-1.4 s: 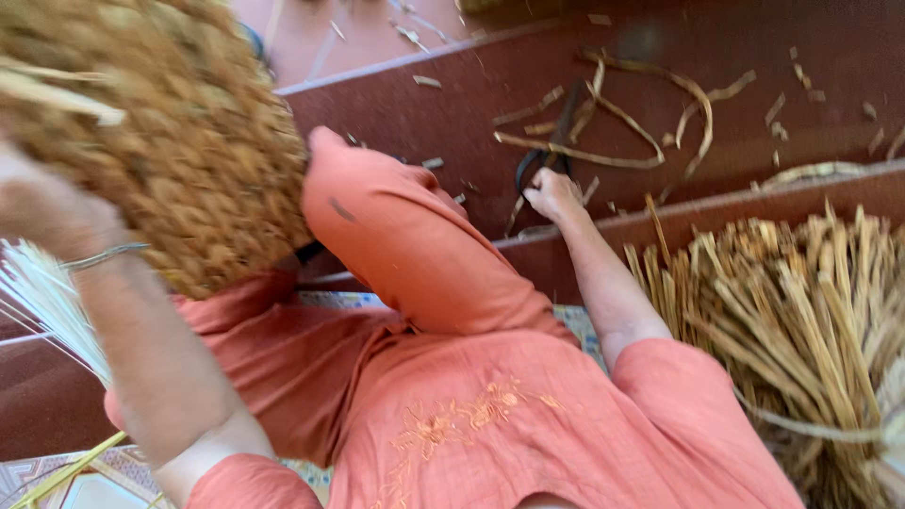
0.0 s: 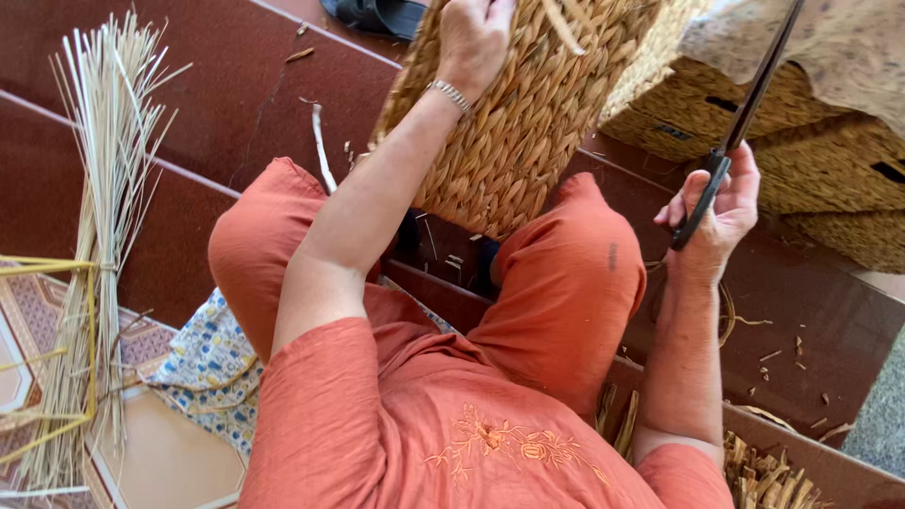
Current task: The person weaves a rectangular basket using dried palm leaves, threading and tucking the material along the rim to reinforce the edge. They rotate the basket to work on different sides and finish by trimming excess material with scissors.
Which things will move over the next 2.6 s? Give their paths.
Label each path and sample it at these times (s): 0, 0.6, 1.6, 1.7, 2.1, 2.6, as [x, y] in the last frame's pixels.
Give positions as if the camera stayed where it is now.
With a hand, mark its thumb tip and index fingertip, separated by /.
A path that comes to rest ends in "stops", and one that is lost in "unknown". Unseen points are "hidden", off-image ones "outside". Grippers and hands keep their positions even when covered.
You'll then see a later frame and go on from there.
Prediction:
rectangular woven basket: [516, 106] [396, 76] [334, 83] [335, 88] [331, 89] [309, 87]
black-handled scissors: [723, 158] [545, 73] [348, 80] [353, 88] [368, 80] [337, 41]
left hand: outside/[506, 7] outside [237, 65]/[243, 74] [240, 74]/[244, 81] [239, 47]/[235, 41] [318, 276]/[329, 274]
right hand: [698, 170]/[728, 142] [543, 106]/[547, 62] [381, 112]/[350, 64] [384, 119]/[357, 73] [402, 105]/[371, 70] [335, 52]/[330, 34]

